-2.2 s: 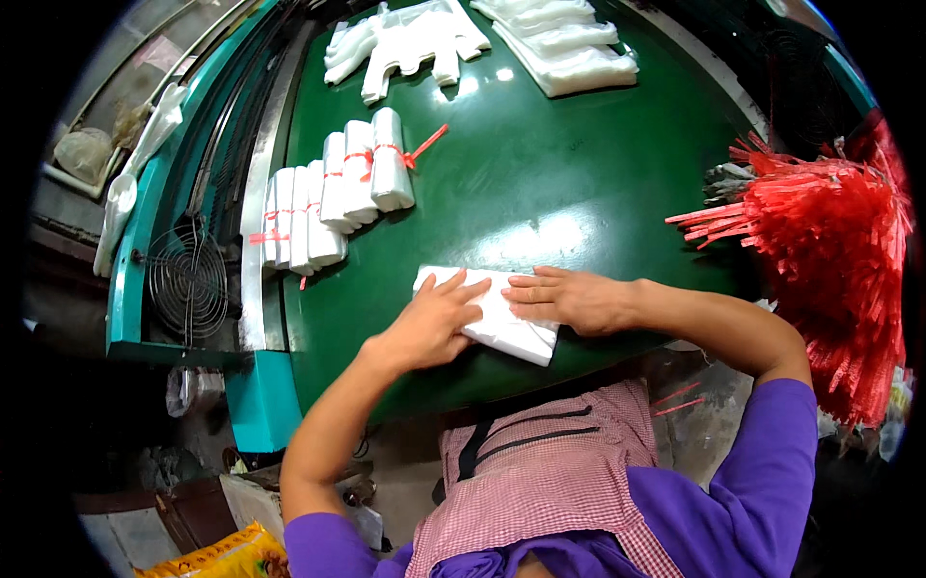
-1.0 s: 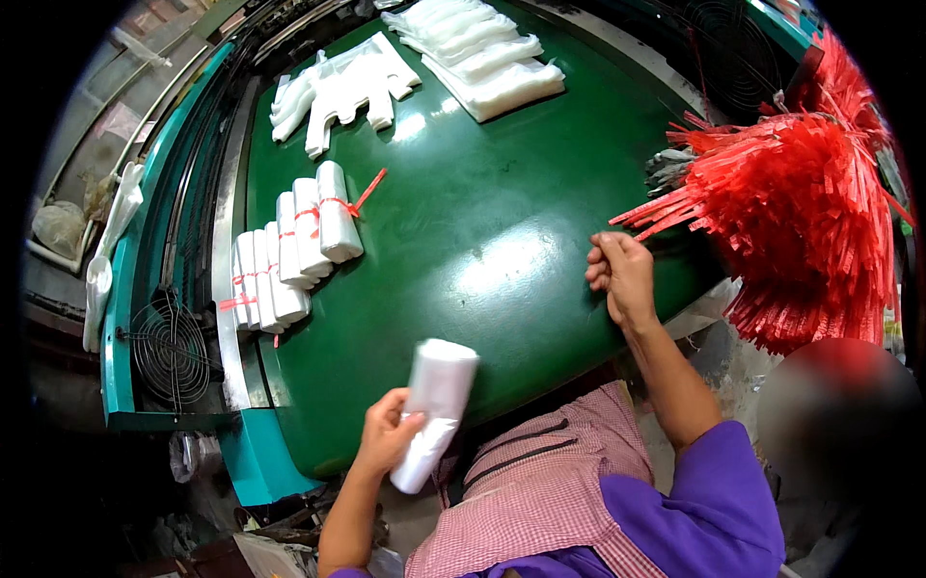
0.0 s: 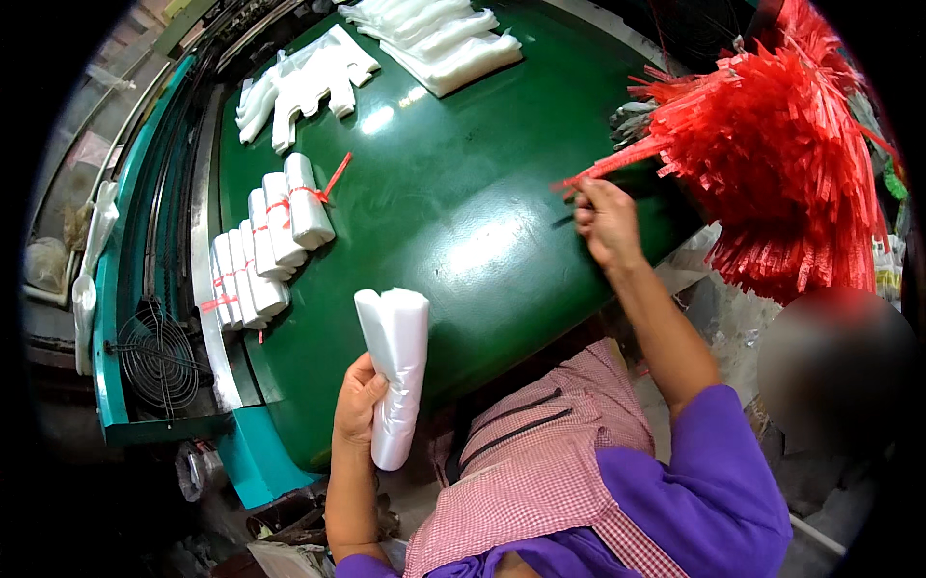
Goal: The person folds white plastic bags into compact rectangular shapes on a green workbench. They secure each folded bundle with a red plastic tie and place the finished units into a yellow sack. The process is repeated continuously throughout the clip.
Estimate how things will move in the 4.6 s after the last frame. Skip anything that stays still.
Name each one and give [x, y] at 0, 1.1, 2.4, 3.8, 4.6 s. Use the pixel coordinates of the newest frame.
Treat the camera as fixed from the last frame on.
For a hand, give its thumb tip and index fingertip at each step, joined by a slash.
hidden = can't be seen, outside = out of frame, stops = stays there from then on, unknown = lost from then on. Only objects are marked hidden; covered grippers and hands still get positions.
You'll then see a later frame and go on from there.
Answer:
white plastic bag bundle: [394, 376] [396, 355] [411, 360] [319, 186] [319, 186]
white plastic bag bundle: hidden hidden hidden [458, 175] [407, 204]
red plastic tie: [615, 163] [390, 355] [376, 349] [315, 171] [315, 171]
left hand: [386, 374]/[397, 349] [391, 358]/[392, 335] [358, 310]/[348, 317] [417, 321]/[387, 281] [390, 312]/[370, 291]
right hand: [584, 178]/[576, 186] [470, 398]/[474, 393] [445, 363]/[420, 349] [463, 165]/[456, 154] [476, 293]/[454, 255]

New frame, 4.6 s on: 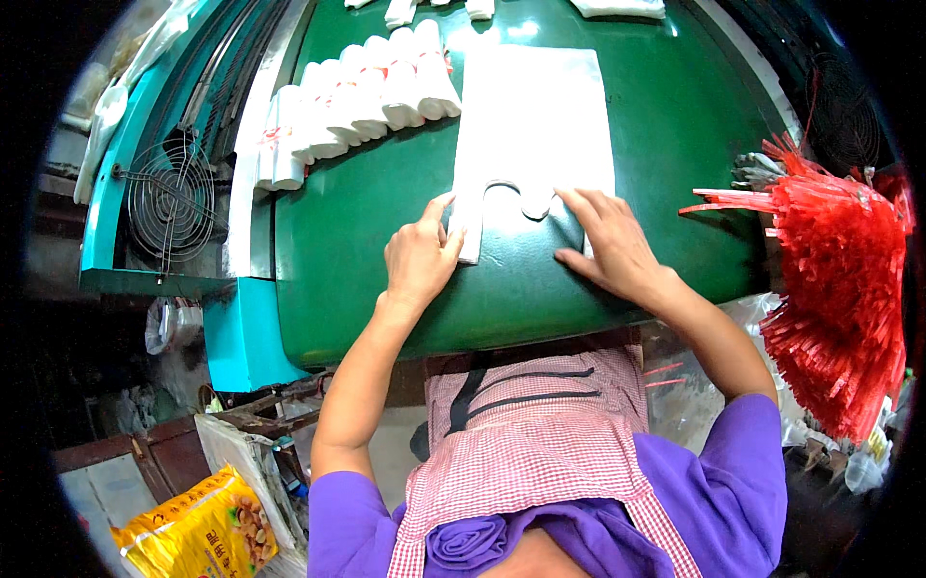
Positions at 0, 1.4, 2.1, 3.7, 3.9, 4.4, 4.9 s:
white plastic bag bundle: [532, 130] [541, 210] [534, 222] [535, 290] [530, 298] [538, 295] [478, 331]
left hand: [461, 229]/[447, 199] [459, 321]/[481, 316] [526, 305]/[544, 289] [507, 319]/[523, 296] [500, 346]/[524, 309] [521, 301]/[521, 262] [470, 347]/[474, 314]
right hand: [564, 249]/[561, 202] [623, 319]/[604, 305] [558, 261]/[542, 225] [585, 317]/[565, 278] [570, 346]/[565, 303] [627, 226]/[621, 221] [497, 326]/[491, 310]

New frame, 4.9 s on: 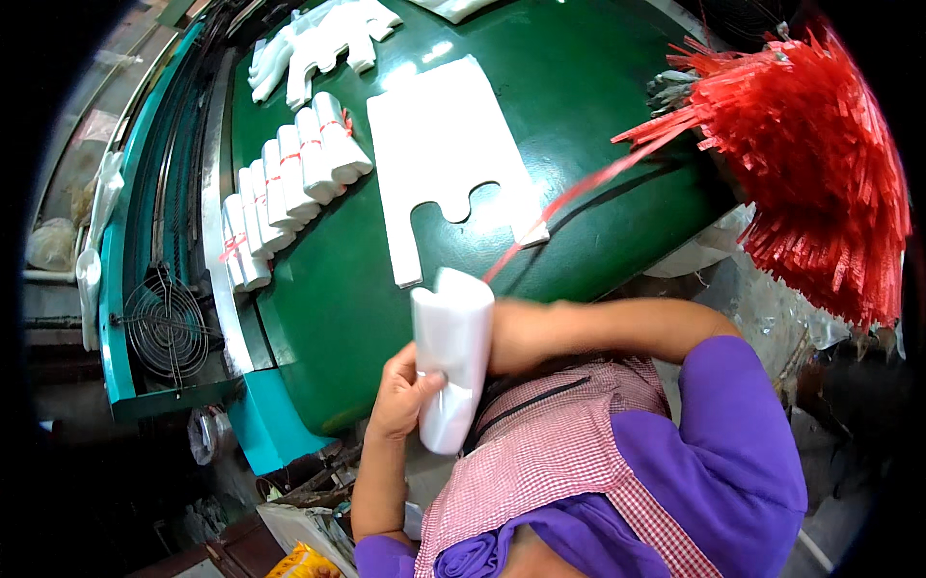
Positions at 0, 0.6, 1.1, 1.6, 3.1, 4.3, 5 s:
white plastic bag bundle: [451, 358] [478, 318] [477, 312] [459, 310] [350, 127] stops
white plastic bag bundle: [446, 149] [446, 149] [446, 149] [446, 149] [470, 202] [478, 231] [468, 217]
red plastic tie: [557, 207] [471, 286] [450, 301] [472, 311] [352, 111] stops
left hand: [442, 377]/[441, 345] [465, 316]/[470, 283] [449, 297]/[448, 303] [471, 342]/[462, 342] [441, 311]/[438, 267] [491, 335]/[502, 312] [474, 283]/[474, 261]
right hand: [470, 348]/[463, 334] [478, 319]/[476, 330] [482, 350]/[482, 342] [472, 324]/[467, 317] [510, 298]/[496, 264] [521, 291]/[500, 261] [524, 321]/[496, 277]

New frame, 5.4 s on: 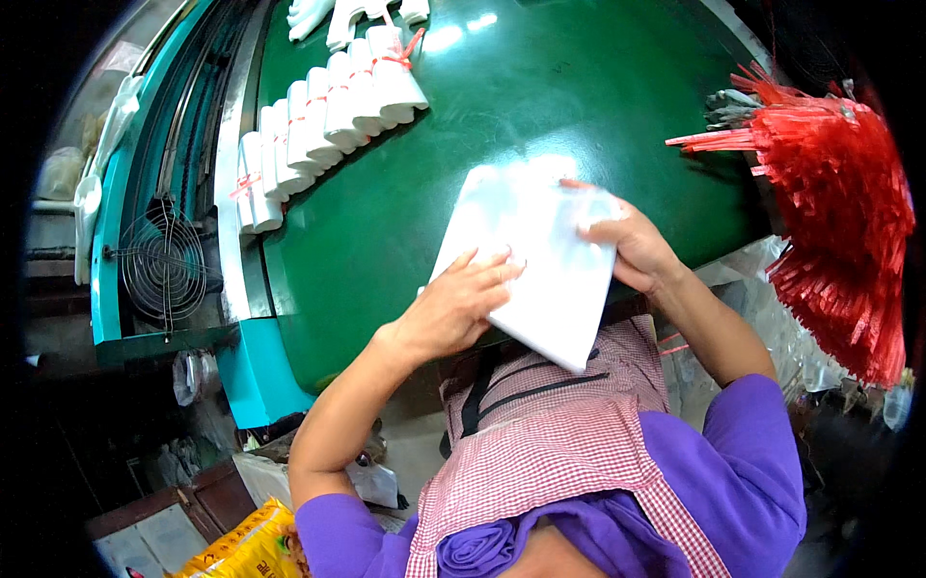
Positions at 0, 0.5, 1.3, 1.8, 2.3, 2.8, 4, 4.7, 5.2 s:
white plastic bag bundle: [531, 263] [513, 258] [563, 249] [520, 306] [445, 282] [525, 278] [503, 247] [440, 52] [397, 49]
red plastic tie: hidden hidden hidden [711, 128] [508, 325] [470, 228] [487, 315] [444, 42] [402, 43]
left hand: [489, 303]/[506, 286] [492, 259]/[506, 242] [509, 254]/[502, 221] [501, 312]/[493, 288] [429, 300]/[435, 279] [469, 262]/[480, 238] [481, 286]/[476, 285] [369, 166]/[373, 149] [419, 112]/[421, 84]
right hand: [585, 219]/[561, 197] [585, 264]/[541, 255] [576, 195]/[573, 180] [657, 126]/[644, 133] [532, 364]/[537, 353] [484, 258]/[473, 271] [486, 270]/[480, 267] [457, 79]/[461, 49] [534, 8]/[534, 0]

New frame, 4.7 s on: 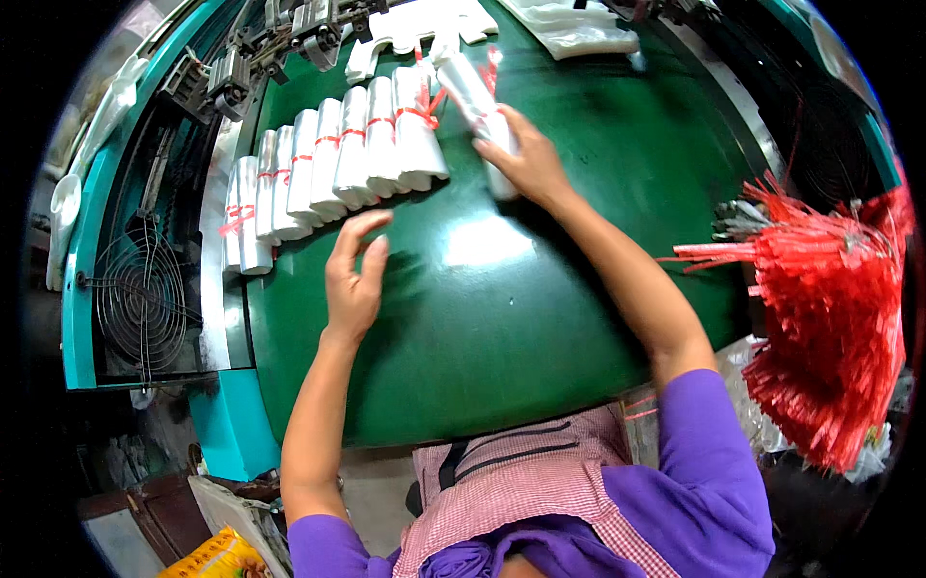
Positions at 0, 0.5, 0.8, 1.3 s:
white plastic bag bundle: [480, 123] [432, 104] [438, 99] [429, 110]
red plastic tie: [486, 113] [438, 98] stops
stack of white plastic bags: [590, 42] [590, 42] [595, 54] [592, 135]
left hand: [386, 238]/[391, 218] [436, 174]/[445, 144] [446, 170]/[453, 140] [532, 280]/[496, 195]
right hand: [487, 152]/[496, 118] [567, 78]/[568, 68] [588, 86]/[589, 87] [617, 131]/[613, 87]

